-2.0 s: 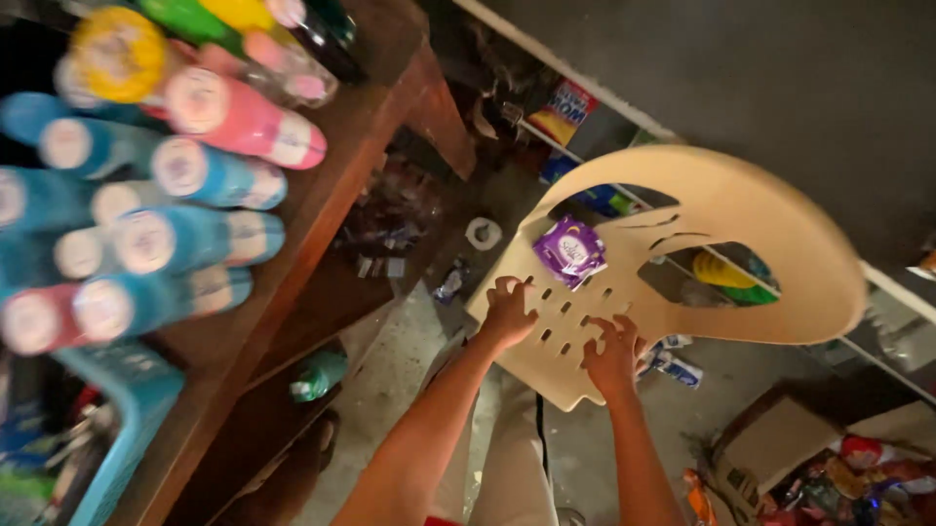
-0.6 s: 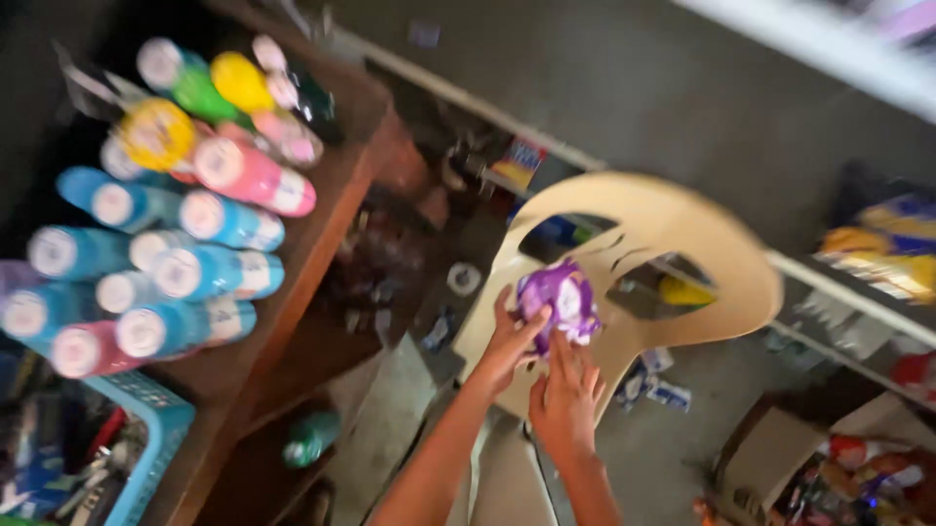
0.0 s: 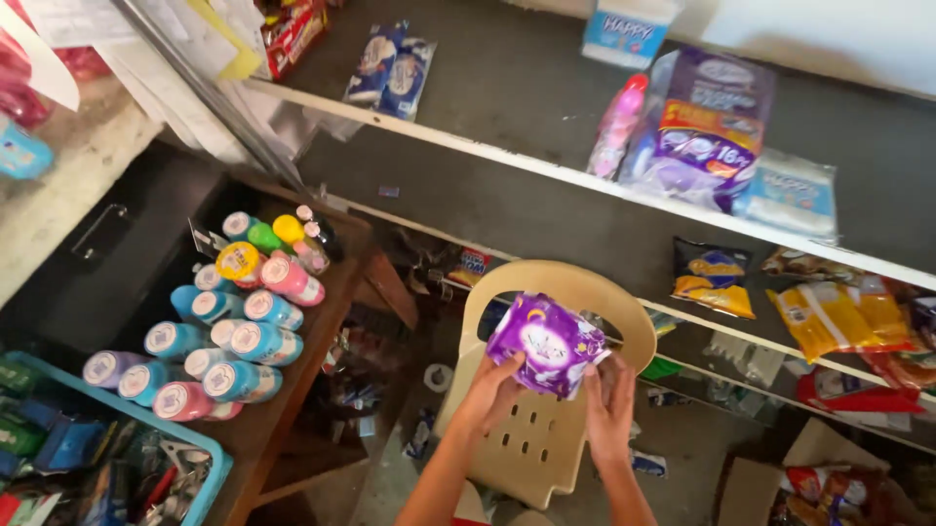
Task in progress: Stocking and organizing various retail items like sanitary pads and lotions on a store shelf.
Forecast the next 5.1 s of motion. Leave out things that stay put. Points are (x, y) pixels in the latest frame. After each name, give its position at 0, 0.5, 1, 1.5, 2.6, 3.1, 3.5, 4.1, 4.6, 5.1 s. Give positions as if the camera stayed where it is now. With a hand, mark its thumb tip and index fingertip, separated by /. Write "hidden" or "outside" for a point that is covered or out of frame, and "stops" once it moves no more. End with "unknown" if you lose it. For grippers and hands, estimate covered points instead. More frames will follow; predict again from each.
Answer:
purple sanitary pad pack: (546, 346) (556, 354) (552, 346) (544, 347) (684, 289) (839, 190) (758, 202) (799, 204) stops
left hand: (514, 348)/(513, 325) (520, 342)/(522, 327) (510, 332)/(512, 330) (492, 306)/(499, 308) (578, 263)/(582, 261) (686, 296)/(693, 262) (710, 307)/(734, 246) (586, 321)/(591, 269) (419, 329)/(414, 286) (256, 313)/(271, 268)
right hand: (591, 367)/(603, 347) (606, 363)/(611, 352) (606, 351)/(605, 339) (590, 378)/(600, 365) (701, 291)/(745, 255) (867, 206)/(931, 159) (753, 231)/(764, 191) (650, 273)/(662, 231) (481, 312)/(470, 282) (295, 327)/(283, 291)

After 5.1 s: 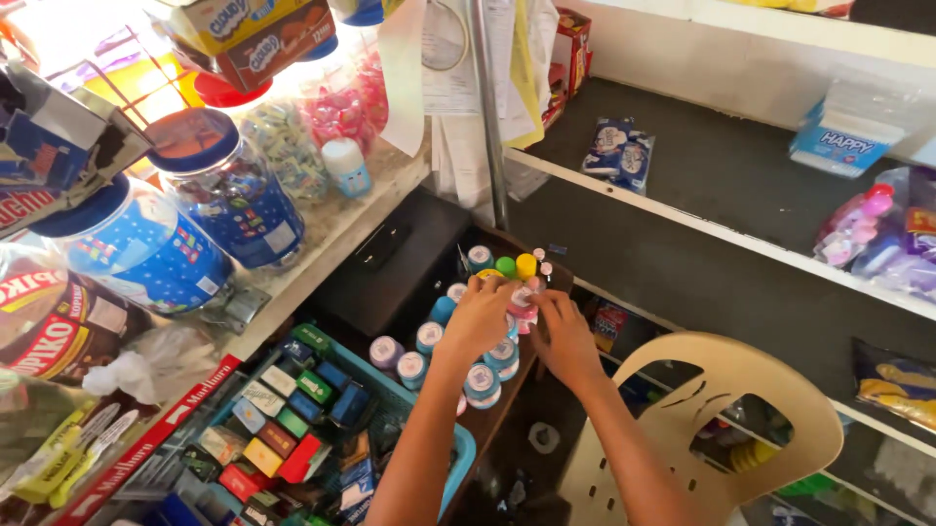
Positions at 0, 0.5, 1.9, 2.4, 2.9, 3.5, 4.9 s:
pink powder bottle: (522, 305) (520, 305) (783, 191) (841, 159) stops
blue powder bottle: (509, 329) (509, 329) hidden hidden hidden hidden (538, 302)
left hand: (499, 313)/(518, 279) (492, 320)/(519, 294) (735, 225)/(733, 192) (767, 228)/(748, 172) (687, 257)/(704, 235) (510, 298)/(513, 273) (529, 335)/(518, 281)
right hand: (532, 328)/(533, 297) (523, 320)/(537, 284) (704, 274)/(743, 241) (705, 270)/(744, 241) (704, 273)/(742, 228) (592, 284)/(595, 252) (547, 316)/(559, 292)

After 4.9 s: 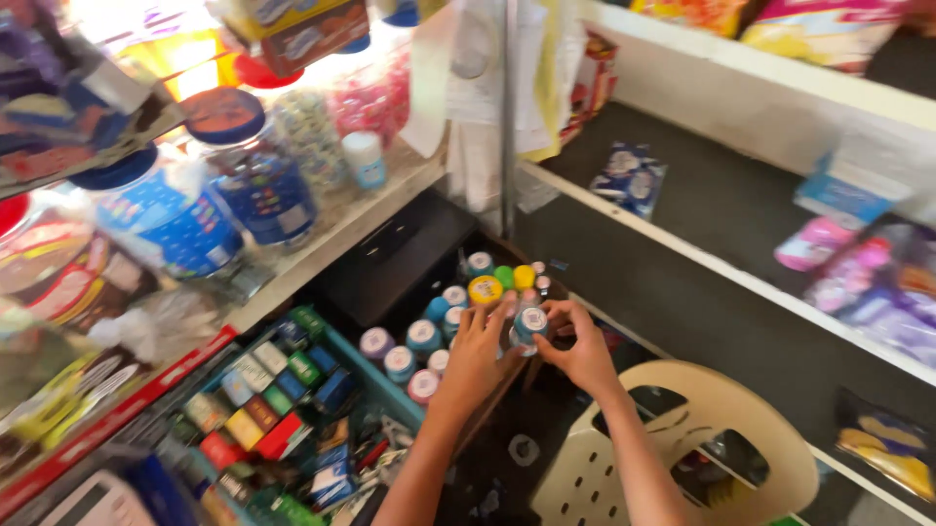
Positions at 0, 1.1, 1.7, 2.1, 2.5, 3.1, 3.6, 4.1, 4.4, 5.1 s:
blue powder bottle: (528, 327) (778, 255) (810, 240) stops
blue powder bottle: (508, 349) (508, 349) (508, 349) (508, 349) (508, 349) (533, 340) (697, 298) (764, 243) (765, 255) (814, 246)
left hand: (516, 355)/(512, 302) (733, 277)/(735, 247) (731, 276)/(733, 243) (639, 334)/(655, 316) (529, 310)/(536, 280) (519, 327)/(520, 288) (687, 317)/(682, 277) (746, 261)/(747, 222) (737, 270)/(739, 234) (675, 307)/(681, 270)
right hand: (536, 338)/(551, 317) (723, 324)/(762, 282) (703, 333)/(738, 286) (693, 314)/(739, 275) (550, 337)/(548, 290) (538, 356)/(536, 319) (684, 321)/(717, 295) (724, 307)/(749, 273) (712, 321)/(736, 286) (685, 319)/(692, 289)

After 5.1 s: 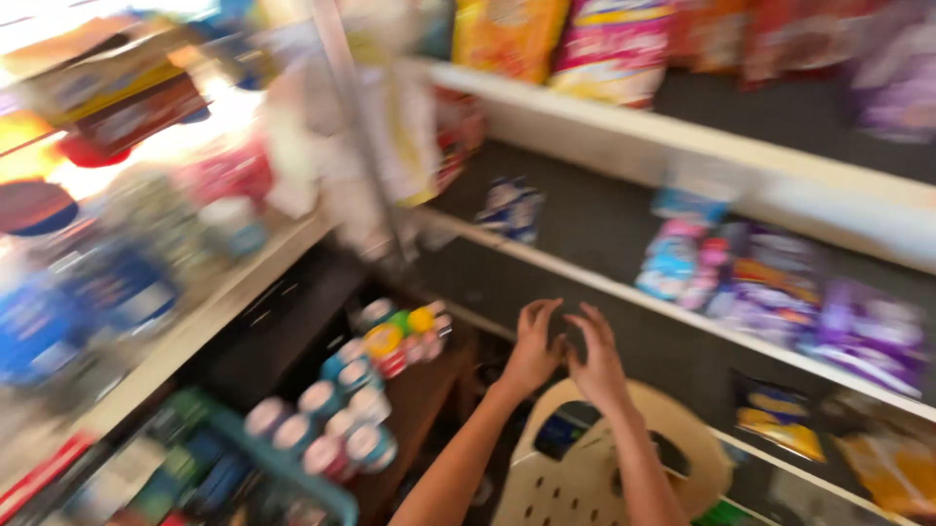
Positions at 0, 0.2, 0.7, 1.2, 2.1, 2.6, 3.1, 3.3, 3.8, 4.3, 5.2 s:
blue powder bottle: (370, 447) (370, 447) (370, 447) (371, 432) (568, 261) (605, 238) (620, 231) stops
small dark bottle with white cap: (443, 329) (443, 329) (443, 329) (443, 329) (443, 329) (443, 329) (443, 329) (443, 329) (443, 329) (425, 330) (549, 279)
left hand: (557, 337)/(555, 300) (505, 362)/(498, 317) (354, 403)/(358, 365) (383, 395)/(390, 355) (584, 275)/(570, 239) (603, 262)/(593, 234) (589, 266)/(566, 221) (547, 318)/(545, 284) (440, 367)/(429, 340) (462, 391)/(453, 364) (555, 300)/(554, 279)
right hand: (568, 347)/(568, 317) (518, 355)/(510, 326) (390, 466)/(384, 407) (381, 451)/(396, 401) (564, 332)/(572, 298) (560, 324)/(582, 282) (561, 332)/(582, 285) (568, 305)/(587, 271) (437, 333)/(433, 306) (435, 325)/(441, 315) (577, 299)/(576, 290)

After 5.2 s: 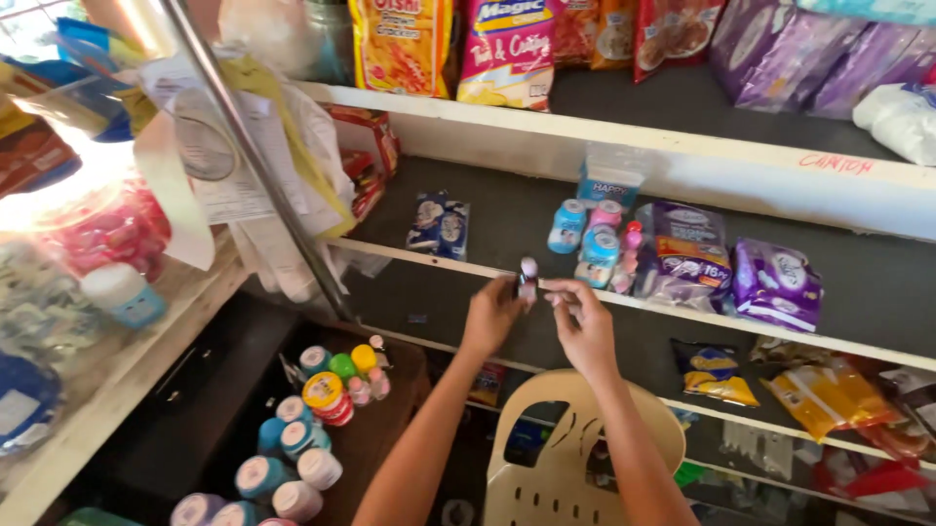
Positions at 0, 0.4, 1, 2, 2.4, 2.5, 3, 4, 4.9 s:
small dark bottle with white cap: (526, 282) (555, 249) (560, 233) (564, 223) stops
small dark bottle with white cap: (380, 351) (380, 351) (380, 351) (380, 351) (380, 351) (380, 351) (401, 342) (444, 323) (542, 244)
left hand: (531, 299)/(526, 278) (552, 264)/(544, 246) (533, 259)/(532, 246) (548, 255)/(540, 244) (534, 263)/(529, 238) (528, 292)/(538, 265) (414, 358)/(415, 325) (419, 347)/(420, 304) (538, 256)/(536, 233)
right hand: (555, 296)/(552, 287) (554, 305)/(545, 280) (555, 310)/(550, 269) (553, 313)/(549, 273) (555, 312)/(547, 273) (552, 310)/(547, 271) (503, 316)/(494, 286) (464, 314)/(460, 298) (549, 321)/(539, 282)

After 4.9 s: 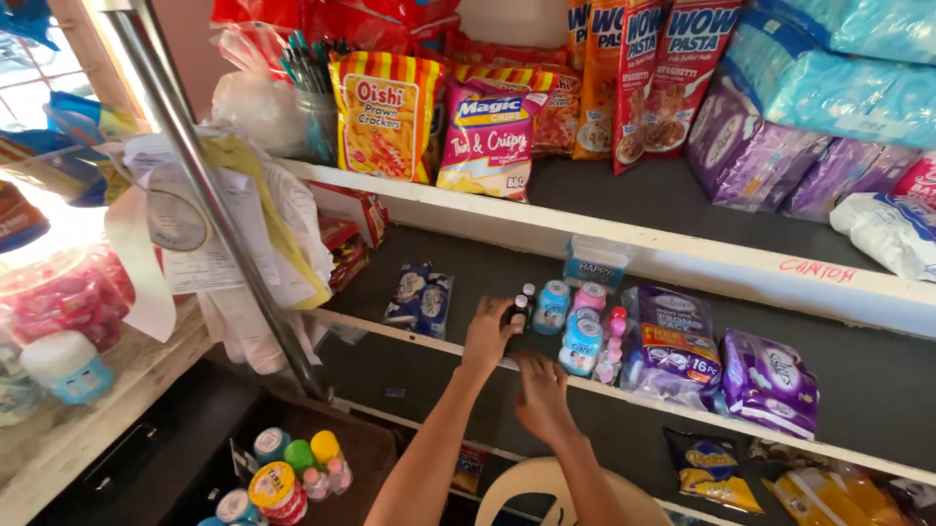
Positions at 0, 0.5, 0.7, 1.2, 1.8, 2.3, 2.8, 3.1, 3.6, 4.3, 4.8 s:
small yellow-capped bottle: (326, 449) (326, 449) (326, 449) (326, 449) (348, 420) (346, 408) (456, 423) (487, 338) (498, 297) (504, 283) (504, 283)
small clear bottle with pink cap: (339, 475) (339, 475) (339, 475) (339, 475) (339, 475) (339, 475) (339, 475) (339, 475) (339, 475) (339, 475) (365, 446)
left hand: (514, 324)/(512, 301) (518, 328)/(513, 289) (512, 329)/(510, 294) (487, 423)/(490, 387) (374, 507)/(370, 470) (381, 486)/(355, 435) (485, 417)/(470, 377) (497, 347)/(487, 313) (502, 320)/(489, 294) (500, 328)/(492, 292) (419, 405)/(431, 377)
right hand: (522, 394)/(512, 352) (516, 395)/(512, 349) (517, 396)/(512, 348) (530, 377)/(525, 333) (361, 420)/(355, 385) (379, 387)/(389, 359) (476, 406)/(490, 364) (527, 384)/(522, 353) (486, 364)/(496, 332) (489, 384)/(495, 331) (488, 343)/(481, 320)

